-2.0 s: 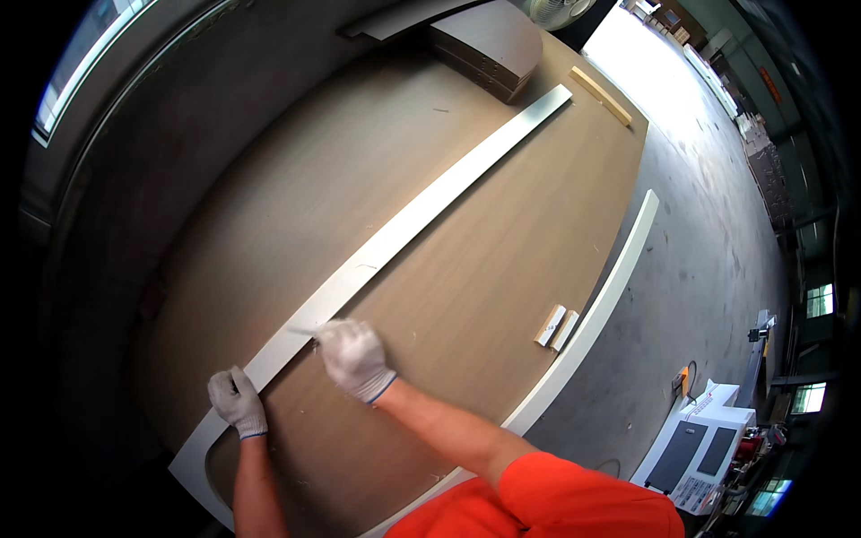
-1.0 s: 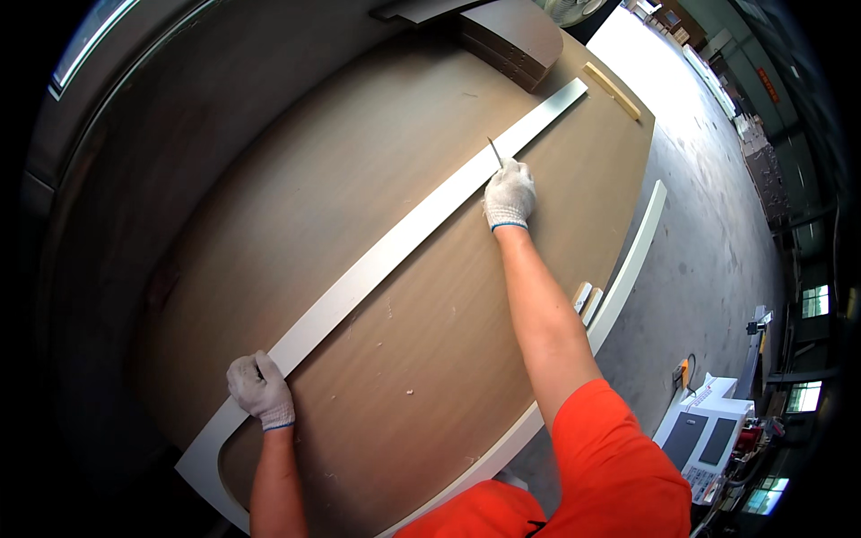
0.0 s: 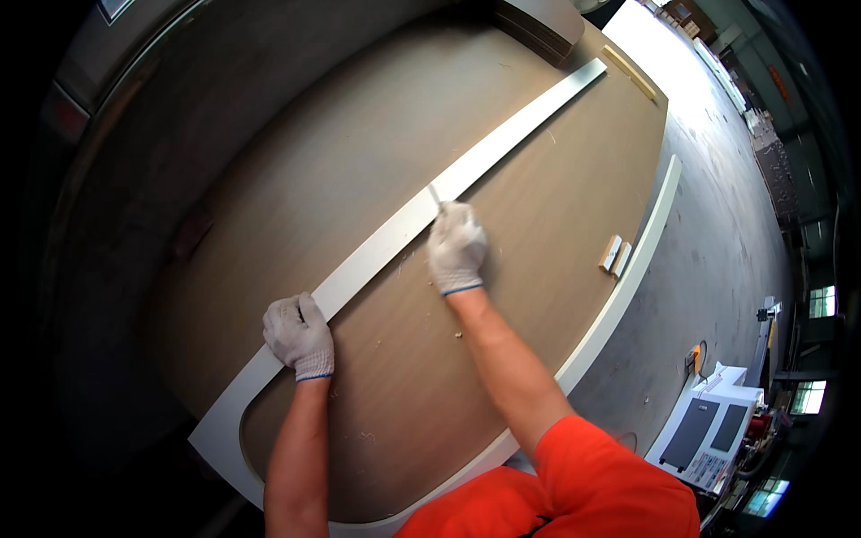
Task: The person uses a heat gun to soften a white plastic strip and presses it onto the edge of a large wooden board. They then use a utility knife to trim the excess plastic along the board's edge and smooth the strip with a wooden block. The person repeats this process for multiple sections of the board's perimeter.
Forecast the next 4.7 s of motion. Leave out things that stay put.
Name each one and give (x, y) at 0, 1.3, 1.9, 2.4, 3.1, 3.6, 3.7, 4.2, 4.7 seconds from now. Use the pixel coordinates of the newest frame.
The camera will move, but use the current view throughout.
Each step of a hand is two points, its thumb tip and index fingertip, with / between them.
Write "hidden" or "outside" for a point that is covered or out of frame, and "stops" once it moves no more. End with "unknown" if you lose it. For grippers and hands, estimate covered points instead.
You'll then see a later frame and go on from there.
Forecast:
thin metal trimming blade: (436, 198) (361, 264) (432, 219) (264, 375) (261, 373) (286, 347) (252, 390) (281, 360) (268, 408)
white U-shaped arch panel: (383, 245) (330, 296) (331, 295) (319, 304) (317, 307) (329, 309) (325, 314) (317, 320) (307, 327)
left hand: (303, 297)/(300, 305) (223, 380)/(225, 392) (225, 375)/(226, 386) (226, 377)/(227, 382) (229, 388)/(228, 384) (214, 437)/(204, 422) stops
right hand: (440, 214)/(441, 206) (373, 276)/(372, 270) (431, 237)/(430, 228) (279, 378)/(276, 372) (285, 371)/(283, 366) (303, 359)/(297, 351) (272, 402)/(263, 393) (290, 377)/(284, 369) (277, 428)/(268, 417)

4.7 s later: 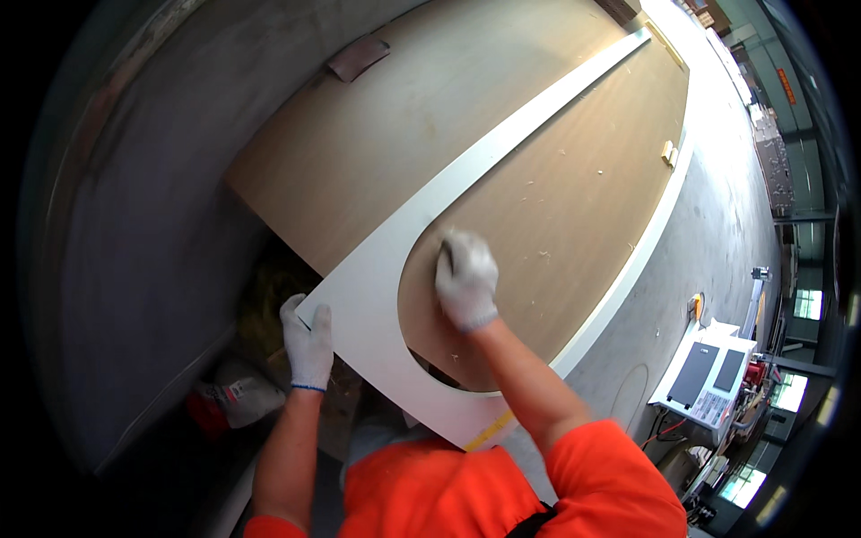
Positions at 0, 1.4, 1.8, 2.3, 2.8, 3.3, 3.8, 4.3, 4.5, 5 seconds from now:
thin metal trimming blade: (440, 235) (398, 374) (404, 312) (446, 398) (396, 351) (507, 371) (521, 389) (493, 400) (536, 377) (599, 280)
white U-shaped arch panel: (482, 156) (457, 176) (453, 173) (461, 170) (464, 176) (475, 187) (455, 195) (482, 231) (484, 228) (478, 197)
left hand: (323, 309)/(302, 296) (370, 366)/(381, 377) (396, 383)/(401, 387) (447, 411)/(448, 410) (450, 426)/(457, 421) (451, 421)/(456, 418) (443, 424)/(447, 423) (485, 426)/(463, 442) (508, 402)/(486, 421) (501, 408)/(486, 434)
right hand: (444, 263)/(440, 246) (431, 376)/(415, 362) (427, 325)/(419, 318) (471, 391)/(453, 386) (427, 345)/(407, 345) (518, 363)/(504, 365) (534, 372)/(521, 377) (505, 379)/(490, 390) (541, 359)/(528, 368) (602, 269)/(595, 283)

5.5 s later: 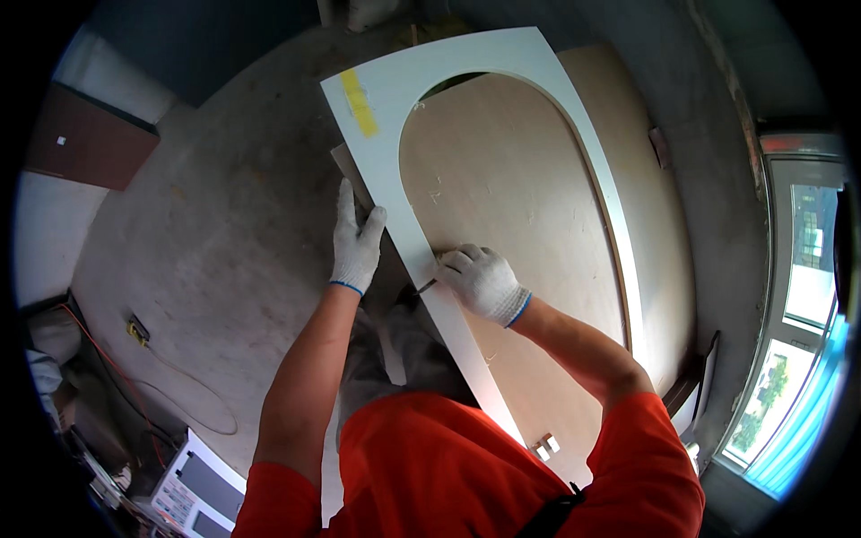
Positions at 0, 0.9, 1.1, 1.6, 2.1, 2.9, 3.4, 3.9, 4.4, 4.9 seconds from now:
thin metal trimming blade: (425, 286) (446, 322) (494, 410) (437, 290) (518, 451) (520, 445) (565, 469) (529, 432) (557, 495) (539, 461)
white U-shaped arch panel: (593, 151) (609, 190) (609, 193) (620, 232) (632, 293) (641, 340) (645, 355) (647, 365) (648, 402) (647, 405)
left hand: (379, 209)/(348, 183) (378, 202)/(346, 176) (378, 201)/(346, 175) (449, 334)/(433, 308) (449, 329)/(435, 305) (505, 439)/(511, 437) (509, 427)/(509, 424) (533, 466)/(535, 457) stops
right hand: (443, 270)/(435, 261) (469, 321)/(455, 311) (511, 399)/(499, 394) (459, 294)/(449, 285) (532, 440)/(523, 438) (532, 445)/(524, 443) (573, 468)/(569, 469) (543, 433)/(538, 432) (566, 491)/(561, 491) (550, 461)/(547, 457)

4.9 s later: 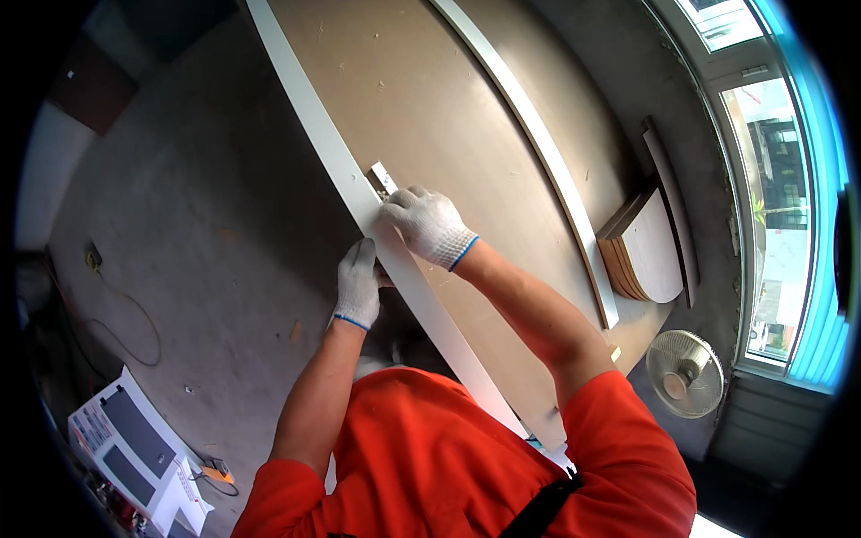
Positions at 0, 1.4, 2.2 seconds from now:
thin metal trimming blade: (377, 222) (520, 431) (505, 418)
white U-shaped arch panel: (527, 117) (580, 217) (589, 245)
left hand: (367, 240)/(383, 242) (442, 350)/(452, 344) (432, 342)/(437, 333)
right hand: (399, 229)/(389, 217) (533, 429)/(525, 427) (521, 419)/(519, 412)

